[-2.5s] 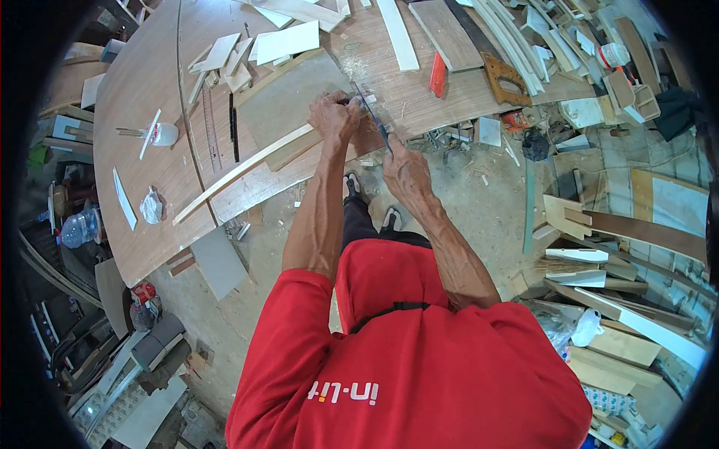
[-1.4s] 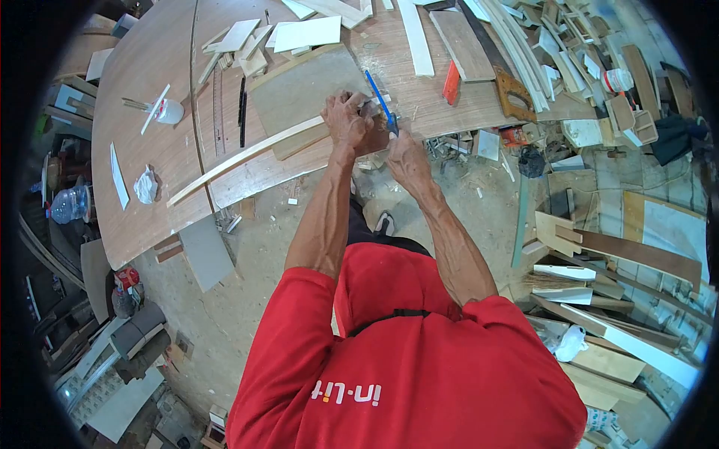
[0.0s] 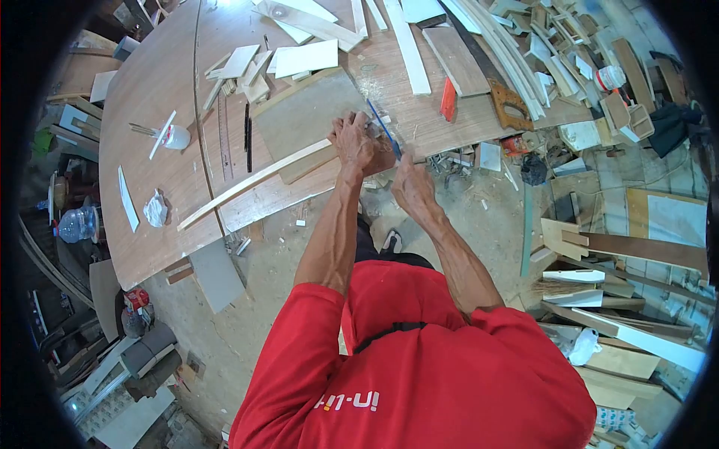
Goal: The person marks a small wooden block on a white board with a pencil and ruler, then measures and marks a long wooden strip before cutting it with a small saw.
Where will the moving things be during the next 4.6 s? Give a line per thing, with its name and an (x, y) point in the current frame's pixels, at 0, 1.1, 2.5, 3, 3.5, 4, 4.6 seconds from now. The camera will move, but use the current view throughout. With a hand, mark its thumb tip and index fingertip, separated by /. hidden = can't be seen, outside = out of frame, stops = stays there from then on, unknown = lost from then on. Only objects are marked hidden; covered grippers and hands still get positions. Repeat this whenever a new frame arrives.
right hand: (396, 163)/(402, 165) (400, 167)/(406, 161) (397, 166)/(401, 162) (401, 168)/(406, 159) (400, 172)/(406, 168) (400, 173)/(407, 167) (393, 158)/(397, 146)

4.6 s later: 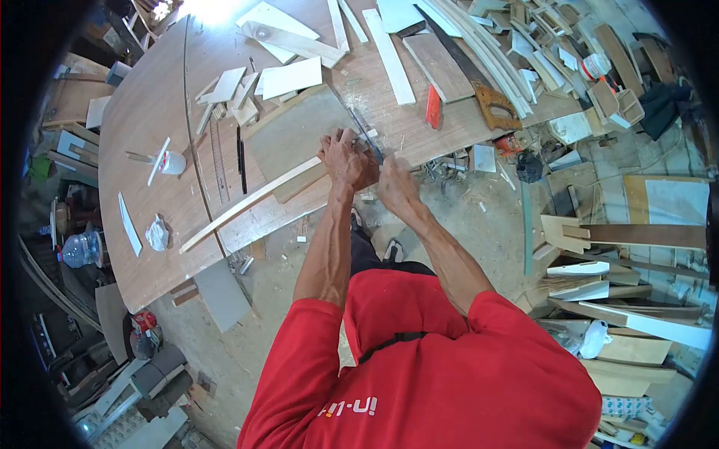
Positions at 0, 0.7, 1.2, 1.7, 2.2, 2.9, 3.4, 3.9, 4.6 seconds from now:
small saw with blue blade: (372, 146) (379, 157) (380, 158) (376, 151) (379, 157) (383, 160) (374, 148) (377, 155) (397, 130)
right hand: (383, 170)/(386, 158) (394, 186)/(397, 180) (394, 188)/(397, 178) (386, 174)/(390, 166) (392, 186)/(396, 181) (395, 190)/(399, 184) (386, 178)/(390, 170) (388, 182)/(391, 176) (402, 155)/(410, 147)

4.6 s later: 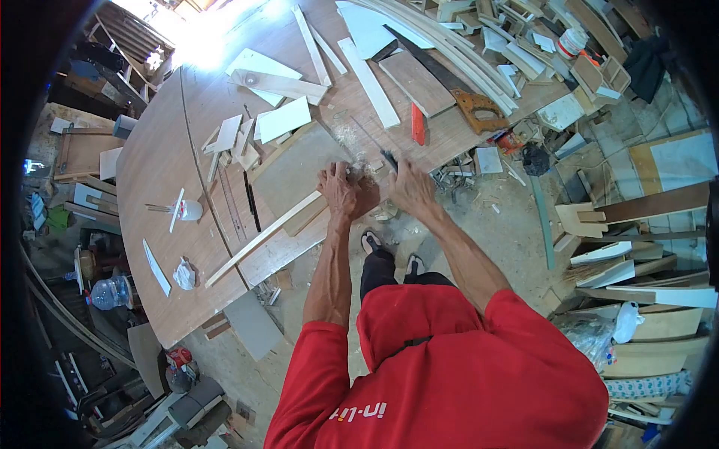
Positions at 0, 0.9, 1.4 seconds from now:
small saw with blue blade: (384, 154) (365, 130) (348, 124)
small pale wood offcut: hidden (369, 146) (330, 142)
left hand: (353, 174)/(349, 165) (354, 180)/(344, 161) (324, 155)/(321, 144)
right hand: (393, 176)/(401, 167) (377, 154)/(376, 143) (331, 147)/(332, 137)

